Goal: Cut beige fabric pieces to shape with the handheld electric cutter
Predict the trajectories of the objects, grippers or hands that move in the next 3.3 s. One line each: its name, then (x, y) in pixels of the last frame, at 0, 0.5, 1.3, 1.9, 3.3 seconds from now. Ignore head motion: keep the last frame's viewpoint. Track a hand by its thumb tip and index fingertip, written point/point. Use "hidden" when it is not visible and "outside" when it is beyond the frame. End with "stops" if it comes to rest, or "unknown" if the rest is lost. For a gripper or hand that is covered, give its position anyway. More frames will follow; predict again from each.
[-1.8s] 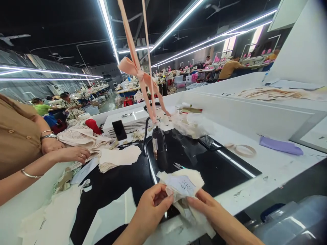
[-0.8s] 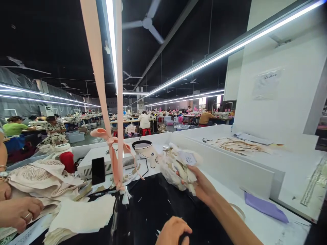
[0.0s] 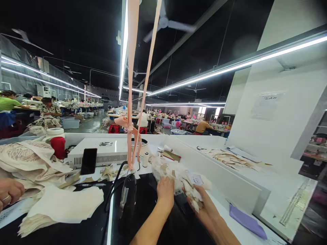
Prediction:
fabric bundle with paper label: (193, 186) (168, 164) (176, 177) hidden (170, 178)
clear plastic bag of fabric: (167, 169) (167, 172) (166, 177) (166, 177) (167, 174)
right hand: (192, 184)/(190, 180) (168, 164)/(166, 161) (186, 169)/(186, 169) unknown

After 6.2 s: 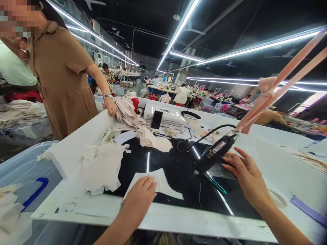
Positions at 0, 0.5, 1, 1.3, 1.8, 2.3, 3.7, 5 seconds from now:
black handheld electric cutter: (215, 154) (216, 150) (222, 156) (224, 163) (221, 164) (220, 164) (221, 162) (215, 164)
left hand: (152, 192)/(156, 185) (152, 190)/(156, 184) (179, 201)/(181, 198) (179, 201)/(179, 195) (178, 198)/(178, 193) (179, 200)/(179, 195) (177, 198)/(178, 194) (180, 198)/(182, 193)
right hand: (233, 155)/(232, 147) (205, 151)/(212, 143) (204, 157)/(213, 156) (208, 167)/(211, 159) (206, 168)/(208, 159) (205, 167)/(208, 159) (205, 164)/(208, 158) (202, 167)/(206, 160)

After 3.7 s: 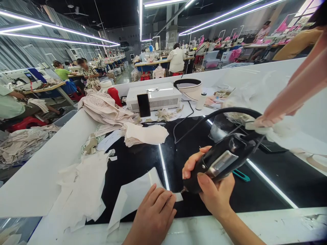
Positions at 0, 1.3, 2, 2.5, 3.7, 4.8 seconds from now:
black handheld electric cutter: (221, 162) (213, 164) (213, 163) (222, 167) (226, 163) (216, 161)
left hand: (174, 207)/(177, 197) (178, 206)/(181, 196) (172, 205)/(178, 198) (173, 205)/(178, 199) (165, 207)/(171, 200) (164, 207)/(171, 200)
right hand: (196, 169)/(202, 153) (192, 172)/(199, 156) (193, 173)/(200, 156) (196, 174)/(202, 158) (194, 171)/(200, 157) (188, 169)/(196, 156)

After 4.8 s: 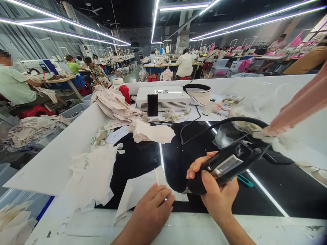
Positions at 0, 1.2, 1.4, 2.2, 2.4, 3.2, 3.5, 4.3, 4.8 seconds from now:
black handheld electric cutter: (225, 165) (231, 169) (231, 163) (220, 159) (217, 157) (200, 156) (195, 158) (205, 158) (205, 162)
curved beige fabric piece: (146, 189) (149, 187) (158, 184) (152, 201) (152, 201) stops
left hand: (170, 204)/(176, 198) (164, 200)/(169, 192) (155, 196)/(161, 190) (170, 198)/(178, 184) (167, 200)/(174, 185) (168, 202)/(182, 177) (167, 201)/(177, 183) (169, 198)/(171, 188) (166, 201)/(177, 184)
right hand: (201, 168)/(209, 157) (205, 173)/(212, 160) (206, 164)/(215, 154) (199, 161)/(208, 155) (197, 160)/(205, 156) (181, 161)/(189, 154) (178, 163)/(186, 156) (186, 161)/(194, 154) (183, 167)/(192, 157)

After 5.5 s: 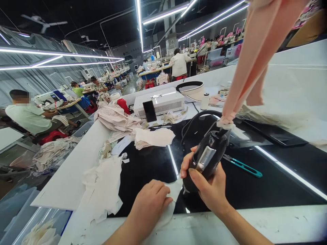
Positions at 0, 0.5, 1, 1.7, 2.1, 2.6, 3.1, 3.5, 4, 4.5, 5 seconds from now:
black handheld electric cutter: (206, 157) (204, 156) (208, 158) (217, 170) (217, 168) (180, 147) (176, 146) (180, 148) (182, 149) (186, 154) (184, 157)
curved beige fabric piece: (168, 202) (164, 193) (161, 196) (160, 205) (160, 206) (161, 205) (160, 205) (161, 205) (162, 205) (165, 203) (165, 204)
left hand: (169, 196)/(168, 196) (166, 194)/(172, 192) (168, 209)/(174, 208) (164, 188)/(168, 184) (163, 190)/(167, 186) (163, 189)/(168, 185) (162, 189)/(168, 186) (162, 190)/(167, 186) (163, 191)/(167, 187) (168, 198)/(171, 195) (167, 199)/(172, 195)
right hand: (185, 166)/(193, 154) (186, 164)/(192, 152) (187, 168)/(192, 153) (197, 178)/(199, 161) (197, 177)/(199, 160) (166, 153)/(172, 144) (163, 153)/(170, 144) (166, 153)/(172, 145) (167, 155)/(174, 146) (171, 159)/(179, 149) (168, 161)/(176, 152)

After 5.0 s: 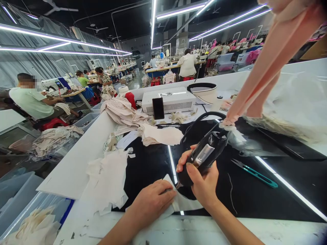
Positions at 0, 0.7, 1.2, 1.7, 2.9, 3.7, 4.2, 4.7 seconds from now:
black handheld electric cutter: (202, 157) (207, 160) (205, 162) (244, 173) (217, 165) (213, 161) (241, 142) (264, 127)
curved beige fabric piece: (171, 203) (171, 202) (172, 202) (159, 199) (156, 200) (156, 195) (163, 165) (169, 142)
left hand: (173, 198)/(178, 195) (172, 199)/(178, 197) (172, 198)/(177, 196) (187, 210)/(190, 207) (180, 208)/(188, 205) (181, 205)/(185, 203) unknown
right hand: (184, 160)/(193, 151) (189, 164)/(197, 154) (187, 164)/(196, 155) (217, 178)/(224, 164) (194, 169)/(202, 157) (195, 165)/(200, 154) unknown

